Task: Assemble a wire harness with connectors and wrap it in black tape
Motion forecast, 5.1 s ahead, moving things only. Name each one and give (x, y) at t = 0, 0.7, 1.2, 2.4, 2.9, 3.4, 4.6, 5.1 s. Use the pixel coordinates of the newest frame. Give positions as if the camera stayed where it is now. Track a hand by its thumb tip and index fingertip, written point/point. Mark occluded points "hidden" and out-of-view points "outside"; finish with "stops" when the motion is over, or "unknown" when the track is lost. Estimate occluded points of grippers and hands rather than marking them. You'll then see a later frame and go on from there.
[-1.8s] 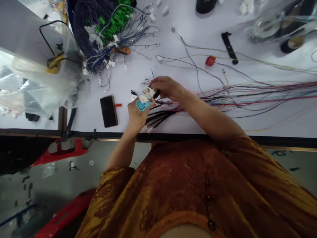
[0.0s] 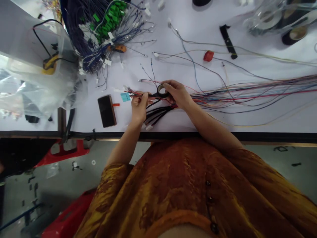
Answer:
small black tape roll: (162, 91) (160, 101) hidden (168, 94) (172, 97) hidden (194, 70) (194, 70)
multicolored wire harness with taped branches: (167, 101) (167, 103) (169, 103) (169, 105) (170, 107) (170, 106) (170, 107) (173, 105)
left hand: (147, 90)/(147, 94) (156, 86)/(153, 92) (158, 91)/(159, 93) (158, 96)/(155, 96) (161, 99)/(161, 99) (160, 98)/(159, 96) (144, 86)/(142, 87) (153, 85)/(153, 83)
right hand: (163, 84)/(162, 85) (159, 98)/(159, 96) (155, 114)/(155, 100) (164, 99)/(164, 90) (169, 101)/(166, 99) unknown

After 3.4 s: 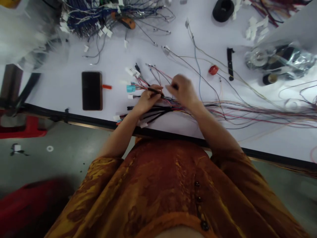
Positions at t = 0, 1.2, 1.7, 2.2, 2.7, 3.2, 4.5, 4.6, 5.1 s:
red connector: (213, 70) (213, 70) (213, 70) (213, 70) (213, 70) (215, 60) (154, 72) (151, 72) (139, 66)
left hand: (161, 94)/(161, 92) (150, 77)/(146, 77) (158, 78)/(158, 76) (158, 75)/(157, 75) (156, 75)/(154, 75) (154, 68)/(153, 73) unknown

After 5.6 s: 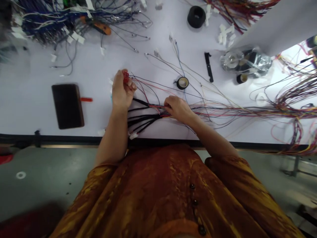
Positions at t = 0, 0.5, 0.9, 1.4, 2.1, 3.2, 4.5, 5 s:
red connector: (126, 78) (126, 77) (126, 77) (126, 77) (128, 77) (128, 78) (131, 79) (132, 79)
left hand: (116, 71)/(126, 72) (118, 70)/(127, 73) (108, 67)/(128, 73) (118, 68)/(127, 73) (119, 70)/(126, 74) (116, 65)/(128, 73) (124, 74)/(128, 72) (124, 69)/(130, 73)
right hand: (167, 107)/(165, 108) (169, 106)/(163, 109) (166, 105)/(160, 106) (161, 103)/(163, 105) (158, 106)/(156, 110) (173, 107)/(175, 110) (175, 113)/(172, 113) (157, 85)/(156, 90)

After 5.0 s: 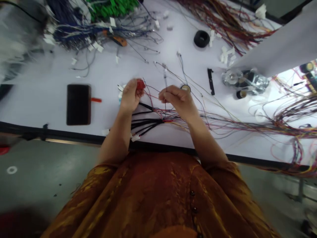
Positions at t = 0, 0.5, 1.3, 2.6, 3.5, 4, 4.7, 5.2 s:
red connector: (141, 85) (140, 86) (142, 87) (147, 85) (137, 85) stops
left hand: (134, 76)/(140, 80) (133, 76)/(140, 79) (140, 80)/(139, 83) (145, 82)/(145, 81) (127, 78)/(139, 82) (128, 79)/(139, 82) (131, 77)/(138, 80) (132, 76)/(140, 79)
right hand: (164, 93)/(162, 97) (150, 89)/(151, 92) (155, 86)/(156, 91) (150, 88)/(152, 94) (190, 125)/(189, 126) (185, 131)/(184, 126) (210, 126)/(209, 124) (154, 84)/(154, 90)

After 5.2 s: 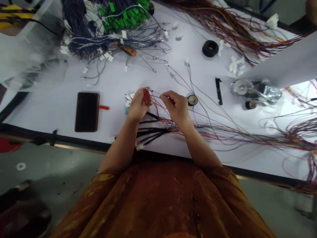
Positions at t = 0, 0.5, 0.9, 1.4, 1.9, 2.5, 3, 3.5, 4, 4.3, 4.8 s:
red connector: (146, 95) (148, 100) (150, 99) (151, 99) (154, 100) (150, 98) (149, 97) (150, 98) (153, 100) (152, 100) (145, 96)
left hand: (140, 87)/(148, 89) (146, 89)/(150, 90) (145, 88)/(150, 89) (147, 90)/(152, 90) (151, 94)/(155, 93) (144, 89)/(150, 91) (144, 89)/(151, 92) (145, 90)/(150, 91) (150, 93)/(154, 93) (149, 93)/(154, 94) (138, 87)/(146, 91)
right hand: (162, 96)/(161, 101) (152, 97)/(152, 101) (160, 98)/(160, 103) (158, 99)/(157, 104) (158, 99)/(157, 104) (181, 96)/(184, 95) (158, 97)/(160, 100) (159, 98)/(160, 103) (157, 97)/(159, 104) (156, 99)/(157, 104) (180, 104)/(176, 106)

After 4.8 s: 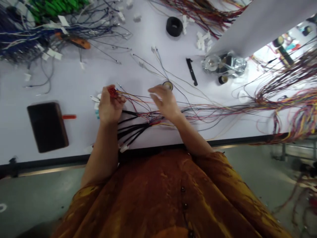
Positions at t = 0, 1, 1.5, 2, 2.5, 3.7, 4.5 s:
red connector: (112, 92) (112, 97) (116, 96) (117, 97) (116, 93) (120, 94) (120, 93)
bunch of thin blue and brown wires: (163, 75) (162, 81) (206, 74) (128, 71) (119, 79) (128, 90) (131, 89)
left hand: (101, 84)/(112, 86) (106, 86)/(116, 92) (110, 85)/(116, 92) (111, 84)/(119, 91) (108, 83)/(115, 87) (114, 85)/(116, 87) (113, 84)/(118, 87)
right hand: (152, 93)/(150, 96) (169, 100)/(170, 101) (194, 80)/(191, 87) (132, 78)/(134, 79) (116, 83)/(119, 85) (124, 92)/(128, 96) (129, 87)/(133, 92)

